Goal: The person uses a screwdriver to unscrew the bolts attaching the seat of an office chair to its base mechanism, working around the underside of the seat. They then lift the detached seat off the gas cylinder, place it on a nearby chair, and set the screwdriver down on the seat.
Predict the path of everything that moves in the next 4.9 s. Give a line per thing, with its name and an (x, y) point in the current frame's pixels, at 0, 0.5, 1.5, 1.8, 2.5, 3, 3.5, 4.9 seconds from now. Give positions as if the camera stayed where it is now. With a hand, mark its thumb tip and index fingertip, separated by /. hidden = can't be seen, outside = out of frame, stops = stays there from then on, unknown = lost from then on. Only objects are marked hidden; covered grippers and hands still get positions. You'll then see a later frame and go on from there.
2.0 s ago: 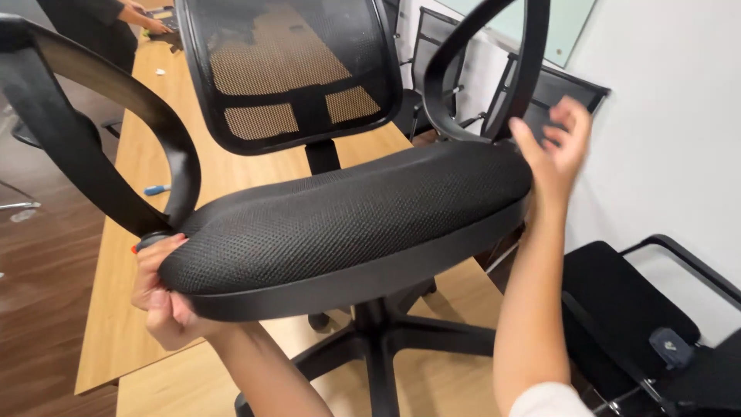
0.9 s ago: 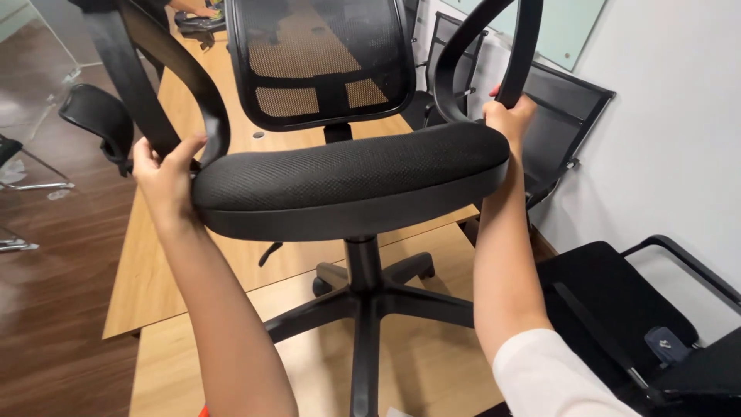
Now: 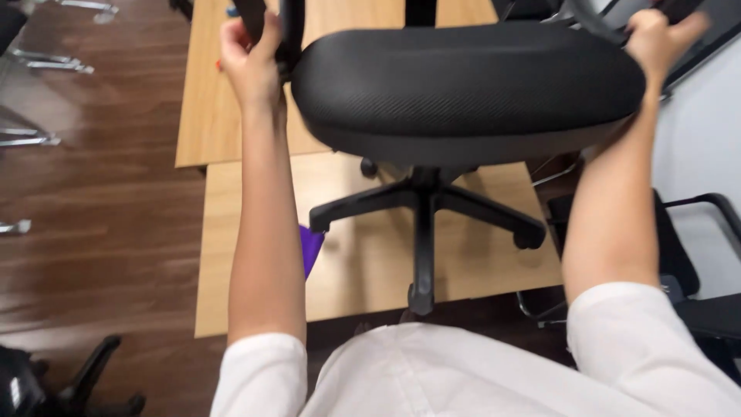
black mesh-back swivel office chair: (463, 87) (436, 85) (416, 100) (420, 103) (439, 99) (425, 99) (400, 98) (415, 36)
left hand: (268, 9)/(256, 17) (199, 1)/(218, 23) (248, 52)/(240, 52) (258, 56)/(252, 56) (272, 91)/(258, 97) (253, 86)/(234, 92) (310, 143)/(272, 151) (397, 50)/(356, 15)
right hand: (642, 26)/(682, 4) (632, 19)/outside (598, 62)/(608, 46) (597, 74)/(601, 62) (629, 28)/(629, 5) (546, 47)/(565, 53) (464, 14)/outside (426, 74)/(452, 20)

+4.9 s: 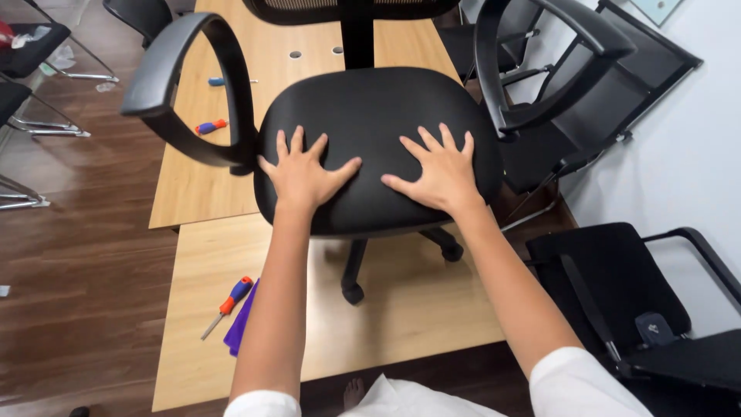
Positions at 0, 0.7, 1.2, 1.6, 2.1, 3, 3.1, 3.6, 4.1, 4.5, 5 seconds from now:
black mesh-back swivel office chair: (376, 148) (360, 150) (359, 155) (345, 160) (335, 156) (355, 175) stops
orange and blue screwdriver: (227, 307) (227, 307) (227, 307) (227, 307) (239, 307) (247, 256) (284, 233) (364, 172) (345, 152) (339, 142) (343, 138)
left hand: (358, 165)/(323, 137) (340, 168)/(307, 143) (286, 208)/(276, 192) (246, 286)/(236, 283) (257, 307)/(255, 303) (265, 237)/(261, 219) (292, 215)/(295, 197) (369, 171)/(362, 156) (335, 162)/(335, 147) (328, 145)/(332, 136) (335, 158)/(324, 130)
right hand: (385, 184)/(404, 138) (368, 186)/(387, 143) (324, 199)/(336, 156) (274, 260)/(265, 253) (270, 220)/(273, 194) (299, 218)/(281, 190) (320, 213)/(305, 181) (386, 166)/(385, 148) (366, 168)/(371, 131) (368, 148)/(366, 124) (361, 156)/(366, 119)

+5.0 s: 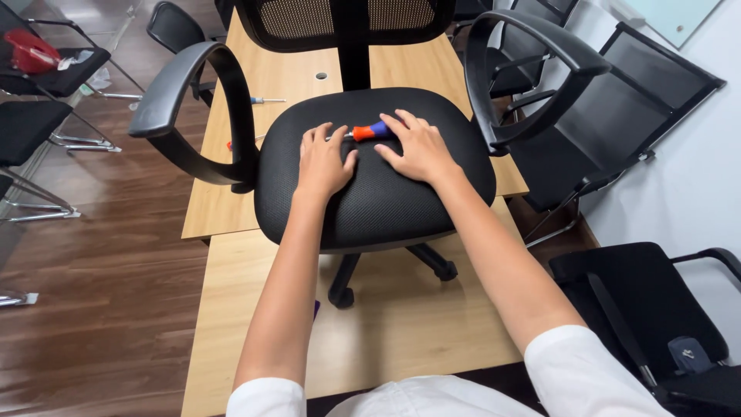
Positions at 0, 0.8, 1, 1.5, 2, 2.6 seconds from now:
left hand: (354, 154)/(344, 127) (359, 162)/(333, 116) (365, 161)/(338, 116) (359, 163)/(332, 119) stops
right hand: (380, 151)/(384, 116) (374, 166)/(385, 114) stops

